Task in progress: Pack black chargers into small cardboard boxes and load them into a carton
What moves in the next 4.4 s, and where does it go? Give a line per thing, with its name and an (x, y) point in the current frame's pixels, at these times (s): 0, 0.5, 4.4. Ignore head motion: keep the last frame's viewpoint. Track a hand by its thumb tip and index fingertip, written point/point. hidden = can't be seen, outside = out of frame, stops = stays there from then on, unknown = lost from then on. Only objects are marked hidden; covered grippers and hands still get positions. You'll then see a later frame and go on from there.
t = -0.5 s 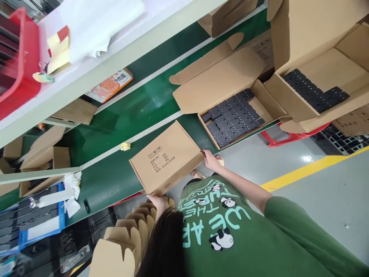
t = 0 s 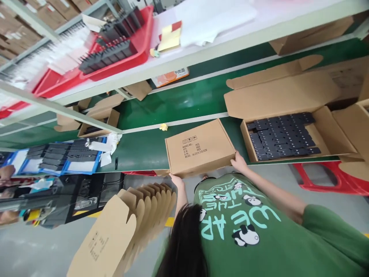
left hand: (182, 167)/(181, 167) (149, 154)/(159, 159) unknown
right hand: (232, 160)/(232, 151) (232, 125)/(237, 138) unknown

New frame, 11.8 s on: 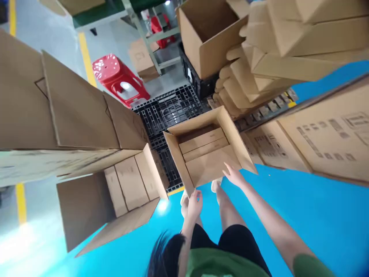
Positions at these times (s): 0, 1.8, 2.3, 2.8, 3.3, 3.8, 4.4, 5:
small printed cardboard box: hidden (210, 150) (215, 187) (220, 175) (218, 174) (217, 172) (224, 184) (228, 198)
right hand: (226, 171)/(225, 164) (223, 149)/(218, 128) (233, 179)/(230, 165) (237, 185)/(235, 184) (232, 186)/(229, 184) (228, 177)/(227, 174) (244, 179)/(249, 176) (234, 198)/(230, 191)

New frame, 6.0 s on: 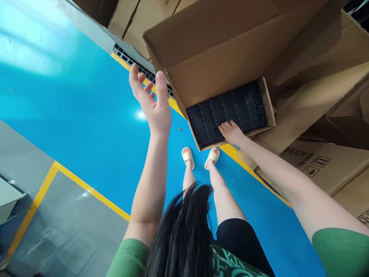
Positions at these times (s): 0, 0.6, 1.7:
small printed cardboard box: (225, 104) (242, 115) (242, 115)
black charger: hidden (222, 151) (229, 170)
black charger: hidden (230, 147) (267, 158)
left hand: (148, 85)/(130, 70) (235, 156)/(221, 139) (243, 203)/(237, 145)
right hand: (225, 134)/(219, 128) (230, 159)/(227, 146) (264, 175)/(253, 143)

